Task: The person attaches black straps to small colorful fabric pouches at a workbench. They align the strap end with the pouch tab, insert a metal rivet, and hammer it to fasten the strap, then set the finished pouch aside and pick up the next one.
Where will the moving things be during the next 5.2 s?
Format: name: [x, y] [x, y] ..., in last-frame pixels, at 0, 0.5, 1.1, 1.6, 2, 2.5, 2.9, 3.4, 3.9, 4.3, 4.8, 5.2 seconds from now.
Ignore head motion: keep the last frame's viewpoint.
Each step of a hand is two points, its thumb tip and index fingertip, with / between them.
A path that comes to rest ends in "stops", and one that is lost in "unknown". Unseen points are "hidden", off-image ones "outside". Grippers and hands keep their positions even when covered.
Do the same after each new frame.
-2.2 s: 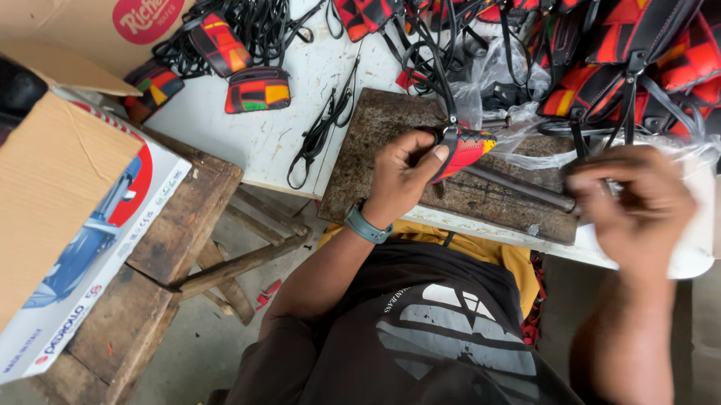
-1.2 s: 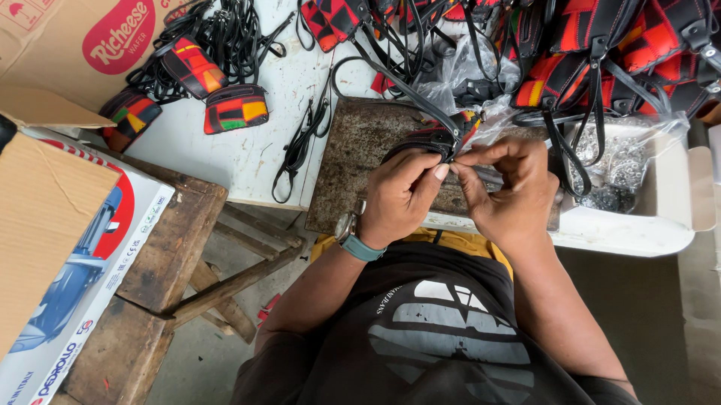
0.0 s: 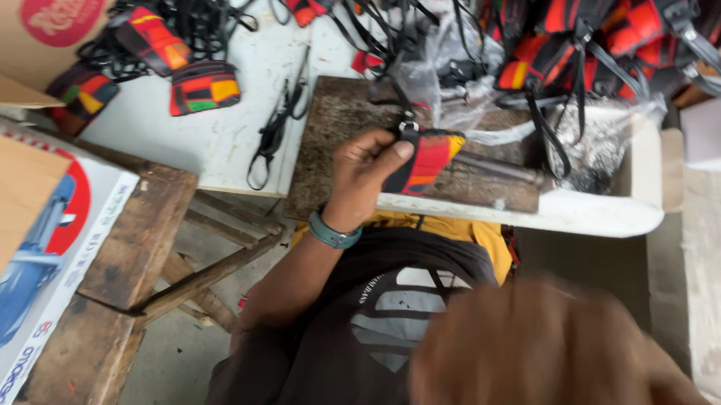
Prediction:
red patchwork pouch with strap: [426, 161] [419, 165] [414, 230] [497, 187] [462, 194] [455, 193] [433, 202] [377, 223] [344, 252] [325, 231] [335, 235] [341, 234]
claw hammer: [487, 166] [487, 166] [487, 166] [487, 166] [487, 166] [487, 166] [487, 166] [487, 166] [487, 166] [487, 166] [487, 166] [446, 157]
metal rivet punch: hidden hidden hidden hidden hidden hidden hidden [355, 59] [292, 100] [277, 158] [320, 207] [333, 210]
left hand: [405, 148]/[402, 153] [398, 150]/[401, 151] [401, 186]/[410, 191] [236, 146]/[239, 145] [446, 115]/[443, 117] [463, 88]/[455, 85] [383, 22]/outside [356, 72]/[344, 62] [285, 78]/[289, 83] [291, 169]/[287, 156] [328, 217]/[328, 204] [336, 219]/[330, 211]
right hand: outside/[544, 343] [453, 203]/[473, 161] [447, 243]/[451, 211] [536, 197]/[558, 183] [494, 205]/[519, 193] [480, 210]/[505, 194] [461, 215]/[485, 198] [403, 248]/[417, 218] [366, 273]/[375, 256] [362, 248]/[349, 235] [360, 249]/[351, 237] [451, 174]/[465, 150]

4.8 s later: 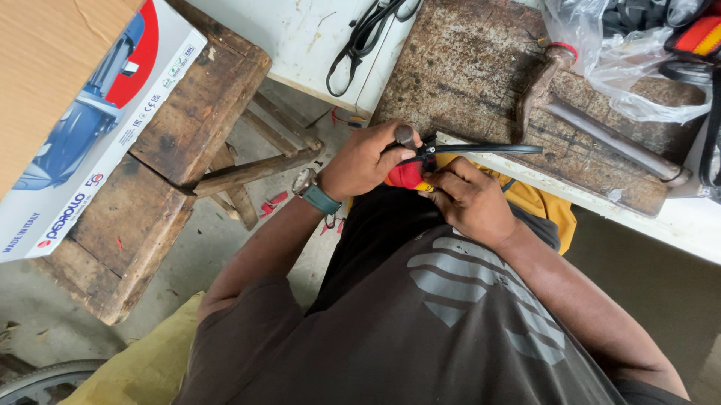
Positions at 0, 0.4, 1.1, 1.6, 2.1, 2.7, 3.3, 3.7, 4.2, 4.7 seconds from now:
red patchwork pouch with strap: [410, 172] [412, 173] [411, 170] [411, 170] [415, 170] [415, 179] [415, 185] [418, 190] [418, 188] [408, 187]
claw hammer: [586, 127] [571, 120] [487, 96] outside [613, 70] [566, 54] [547, 82] [548, 107] stops
metal rivet punch: [404, 137] [411, 143] [401, 141] [407, 140] [405, 130] [404, 151] [420, 152] [401, 140] [411, 170] [401, 166]
left hand: [410, 150]/[413, 136] [413, 155]/[407, 144] [403, 152]/[409, 140] [406, 150]/[408, 139] [411, 145]/[412, 134] [420, 166]/[422, 155] [430, 177]/[432, 158] [427, 194]/[432, 173] [422, 182]/[425, 165] [408, 177]/[411, 166]
right hand: [430, 195]/[425, 179] [562, 141]/[593, 118] [492, 127]/[511, 118] [684, 77]/[712, 58] [599, 104]/[613, 66] [477, 106]/[464, 97] [516, 145]/[523, 102] [404, 127]/[388, 88] [425, 205]/[433, 173] [420, 209]/[433, 168]

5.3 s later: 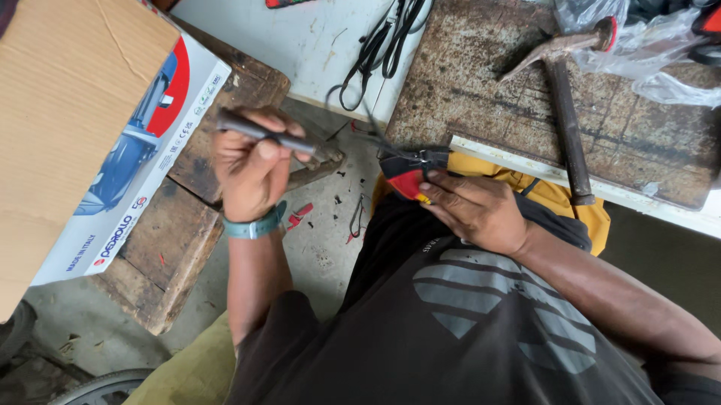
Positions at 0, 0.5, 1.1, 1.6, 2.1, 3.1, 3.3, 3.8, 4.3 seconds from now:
red patchwork pouch with strap: [408, 177] [416, 186] [428, 185] [430, 174] [430, 169] [429, 174] [431, 175] [428, 174] [417, 176]
claw hammer: [564, 101] [564, 101] [564, 101] [573, 76] [626, 49] [533, 90] [592, 82] [588, 114] [588, 114]
metal rivet punch: [266, 134] [405, 149] [425, 147] [425, 145] [425, 137] [421, 146] [423, 151] [411, 138] [405, 126]
left hand: [282, 146]/[288, 133] [419, 153]/[416, 143] [431, 156]/[426, 140] [428, 159]/[428, 140] [430, 153]/[427, 136] [427, 157]/[424, 142] [428, 160]/[426, 148] [422, 147]/[420, 140] [414, 123]/[413, 126]
right hand: [429, 209]/[424, 186] [429, 213]/[418, 192] [429, 208]/[425, 186] [545, 110]/[572, 49] [595, 70]/[601, 42] [550, 108]/[546, 90] [607, 106]/[603, 70] [480, 193]/[478, 154] [421, 208]/[430, 191]

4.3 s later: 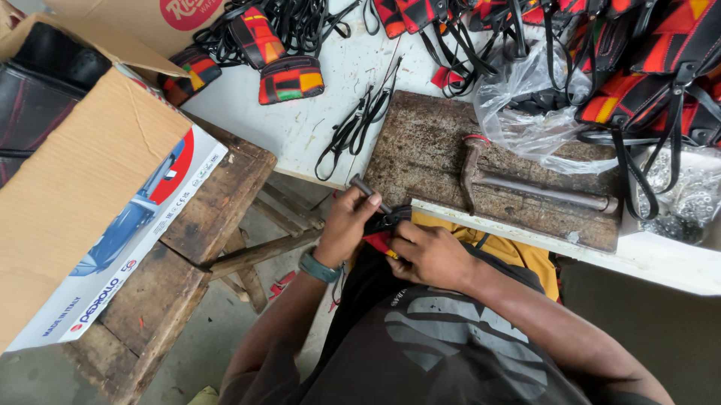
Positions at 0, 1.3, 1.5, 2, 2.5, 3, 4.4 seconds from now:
red patchwork pouch with strap: [383, 236] [436, 155] [434, 119] [449, 126] [490, 96] outside hidden
metal rivet punch: [371, 195] hidden hidden hidden hidden [377, 130] [377, 130]
left hand: [378, 192]/[378, 195] [398, 184]/[398, 129] [411, 143]/[399, 103] [423, 148]/[417, 105] [469, 111]/[456, 85] [558, 71]/[556, 51] [336, 101]/[327, 94]
right hand: [388, 264]/[395, 249] [479, 171]/[487, 167] [563, 112]/[542, 124] [502, 142]/[519, 116] [618, 229]/[620, 109] outside unknown

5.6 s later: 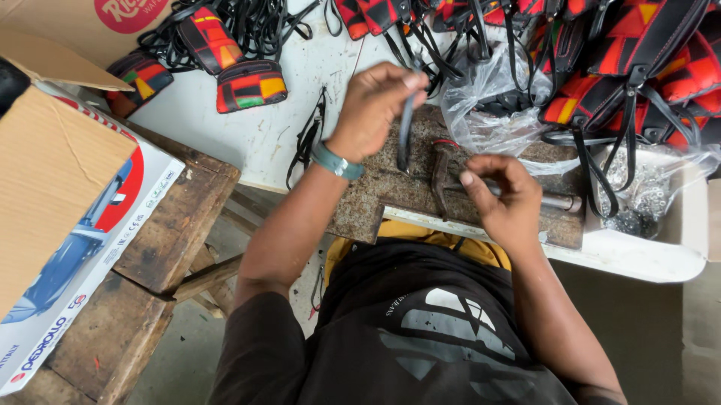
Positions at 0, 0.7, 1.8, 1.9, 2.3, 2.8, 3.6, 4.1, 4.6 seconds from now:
black wrist strap with ring: [407, 124] [391, 69] [455, 184] [449, 194] [442, 219] [445, 202] [412, 167] [418, 175] [424, 181]
small black leather tab: hidden hidden hidden hidden hidden hidden [526, 105] [497, 134] [477, 145]
left hand: [411, 79]/[412, 79] [375, 27]/[378, 25] [432, 130]/[449, 130] [426, 141]/[438, 143] [427, 167]/[431, 172] [422, 160]/[435, 157] [393, 130]/[390, 131] [398, 134]/[402, 124] [404, 141]/[404, 138]
right hand: [463, 177]/[474, 165] [407, 134]/[423, 81] [455, 173]/[451, 159] [446, 183]/[443, 171] [433, 204]/[428, 196] [448, 187]/[449, 178] [527, 112]/[523, 102] [504, 145]/[513, 138] [484, 153]/[489, 135]

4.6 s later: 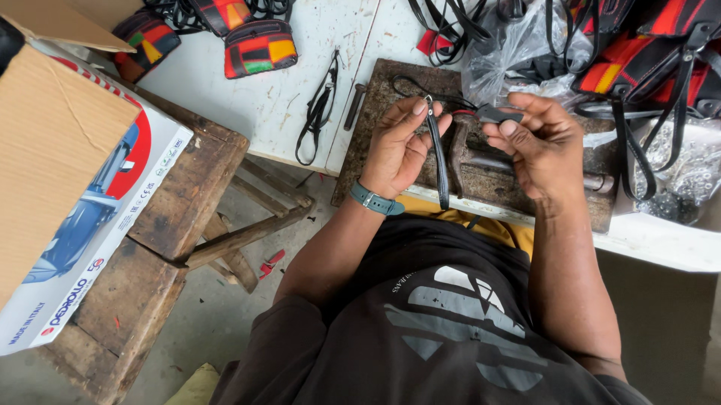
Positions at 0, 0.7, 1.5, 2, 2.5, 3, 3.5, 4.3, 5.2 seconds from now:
black wrist strap with ring: [438, 154] [449, 125] [461, 123] [543, 101] [542, 73] [552, 74] [535, 74] [446, 127] [445, 171]
small bunch of black straps: [319, 109] [319, 109] [319, 109] [327, 76] [480, 89] [516, 126] [478, 87] [334, 51] [334, 51]
small black leather tab: [499, 115] hidden hidden hidden hidden hidden hidden hidden [507, 141]
left hand: [419, 110]/[419, 106] [428, 79]/[435, 56] [424, 90]/[424, 68] [333, 97]/[325, 92] [471, 81]/[470, 68] [510, 114]/[513, 95] [466, 92]/[466, 67] [452, 84]/[463, 66] [455, 123]/[468, 115]
right hand: [506, 124]/[513, 104] [454, 173]/[453, 171] [485, 163]/[481, 167] [552, 124]/[547, 124] [545, 122]/[544, 116] [537, 123]/[537, 113] [530, 130]/[532, 113] [472, 156]/[465, 141] [499, 150]/[513, 140]

